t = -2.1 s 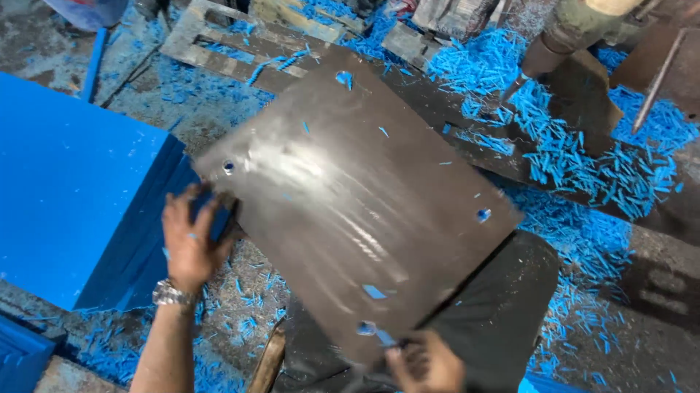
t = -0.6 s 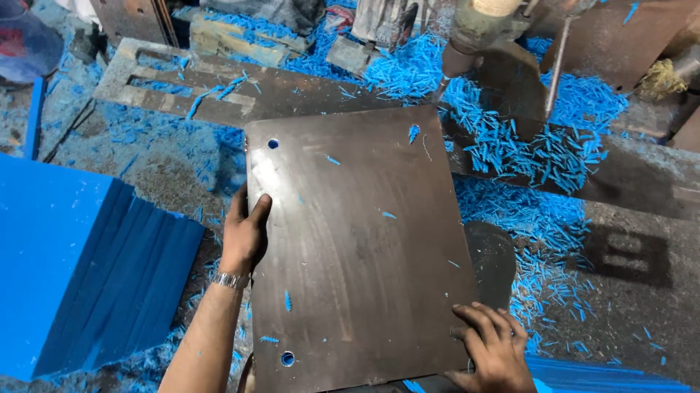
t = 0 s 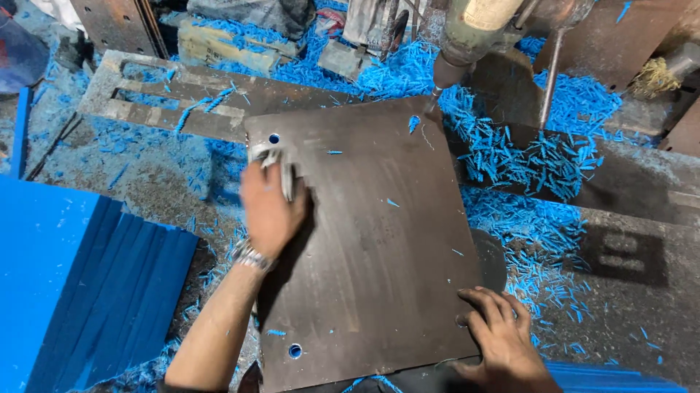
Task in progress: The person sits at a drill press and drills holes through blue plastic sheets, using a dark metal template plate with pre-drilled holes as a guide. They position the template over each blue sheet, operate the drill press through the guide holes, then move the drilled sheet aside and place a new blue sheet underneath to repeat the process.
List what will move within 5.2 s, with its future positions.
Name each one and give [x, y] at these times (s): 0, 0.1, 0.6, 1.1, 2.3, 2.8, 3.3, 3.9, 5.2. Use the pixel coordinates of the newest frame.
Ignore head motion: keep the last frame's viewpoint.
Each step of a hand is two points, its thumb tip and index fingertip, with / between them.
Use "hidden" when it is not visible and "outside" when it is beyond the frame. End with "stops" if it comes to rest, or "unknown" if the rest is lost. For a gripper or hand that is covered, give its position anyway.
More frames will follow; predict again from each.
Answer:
drill press feed lever: [552, 74] [552, 74] [552, 74] [552, 74] [552, 74] [552, 74] [620, 76] [581, 104] [563, 106]
left hand: [306, 183]/[281, 150] [352, 172]/[328, 137] [410, 208]/[407, 176] [274, 183]/[260, 178] [390, 155]/[367, 105] [414, 149]/[378, 95] stops
right hand: [455, 366]/[459, 315] [449, 370]/[457, 318] [444, 357]/[450, 318] [448, 361]/[451, 319] [614, 200]/[615, 197] unknown

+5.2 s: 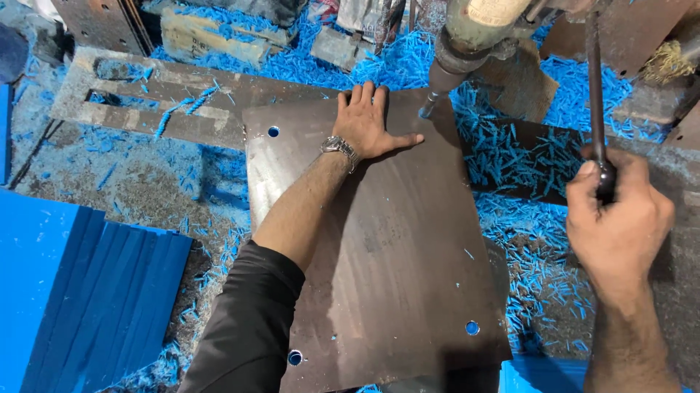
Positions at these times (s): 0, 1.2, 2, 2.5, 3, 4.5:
drill press feed lever: [597, 104] [580, 105] [568, 105] [560, 101] [558, 102] [542, 81]
right hand: [584, 165]/[595, 162] [556, 167]/[570, 172] [539, 162]/[553, 167] [527, 158]/[542, 158] [523, 151]/[538, 153] [502, 120]/[528, 110]

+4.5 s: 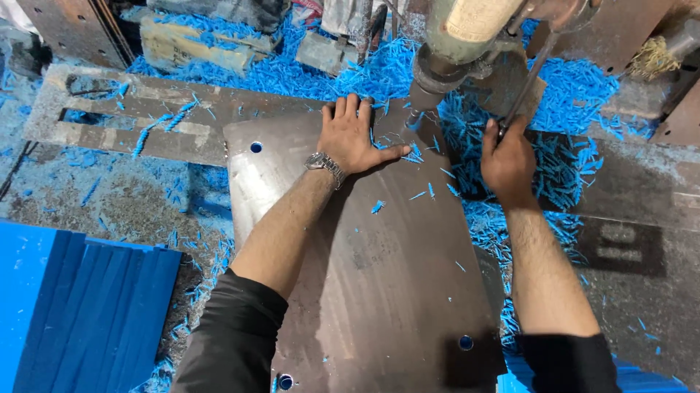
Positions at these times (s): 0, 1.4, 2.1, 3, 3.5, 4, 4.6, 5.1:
dark metal template plate: [358, 251] [355, 250] [357, 244] [356, 248] [356, 245] [359, 252] [353, 250] [350, 238]
drill press feed lever: [527, 85] [518, 64] [524, 52] [530, 59] [532, 79] outside [531, 83] [531, 83]
left hand: [407, 154]/[364, 99] [406, 153]/[362, 99] [404, 151]/[361, 95] [402, 152]/[359, 97] [405, 151]/[362, 93] [407, 154]/[365, 97] [283, 111]/[268, 92] [290, 128]/[269, 108]
right hand: [489, 124]/[515, 113] [489, 82]/[521, 64] [495, 69]/[525, 41] [534, 36]/[520, 18] [483, 116]/[502, 122] outside [351, 342]/[350, 304] [449, 175]/[472, 161]

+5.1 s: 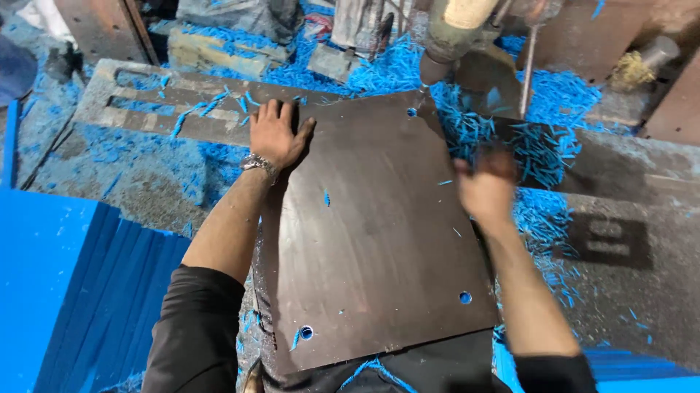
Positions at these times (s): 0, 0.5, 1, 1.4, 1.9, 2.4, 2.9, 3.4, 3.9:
dark metal template plate: [366, 224] [374, 224] [393, 240] [409, 272] [403, 268] [403, 275] [411, 284] [361, 272] [374, 270]
left hand: [313, 121]/[294, 103] [311, 119]/[290, 112] [276, 192]/[247, 197] [279, 280]/[251, 297] [269, 259]/[256, 255] [264, 271]/[257, 265] [270, 274]/[256, 284] [227, 272]/[219, 272] [247, 255]/[236, 262]
right hand: [458, 163]/[478, 150] [467, 330]/[477, 295] [530, 253]/[548, 246] [536, 257]/[546, 254] [530, 275]/[542, 289] [533, 286]/[542, 305] [547, 303]/[552, 309] [501, 274]/[506, 284] [503, 274]/[511, 287]

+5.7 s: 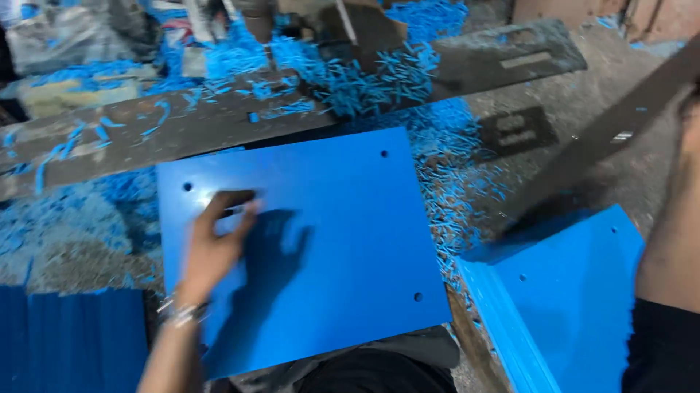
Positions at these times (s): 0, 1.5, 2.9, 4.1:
dark metal template plate: [607, 131] [468, 136] [473, 146] [473, 146]
blue plastic sheet: [301, 246] [281, 268] [525, 359] [603, 347]
left hand: [253, 211]/[250, 196] [140, 308]/[139, 313] [484, 273]/[461, 261] [301, 199]/[304, 195]
right hand: [699, 47]/[690, 52] [484, 101]/[479, 108] outside [527, 379]/[573, 365]

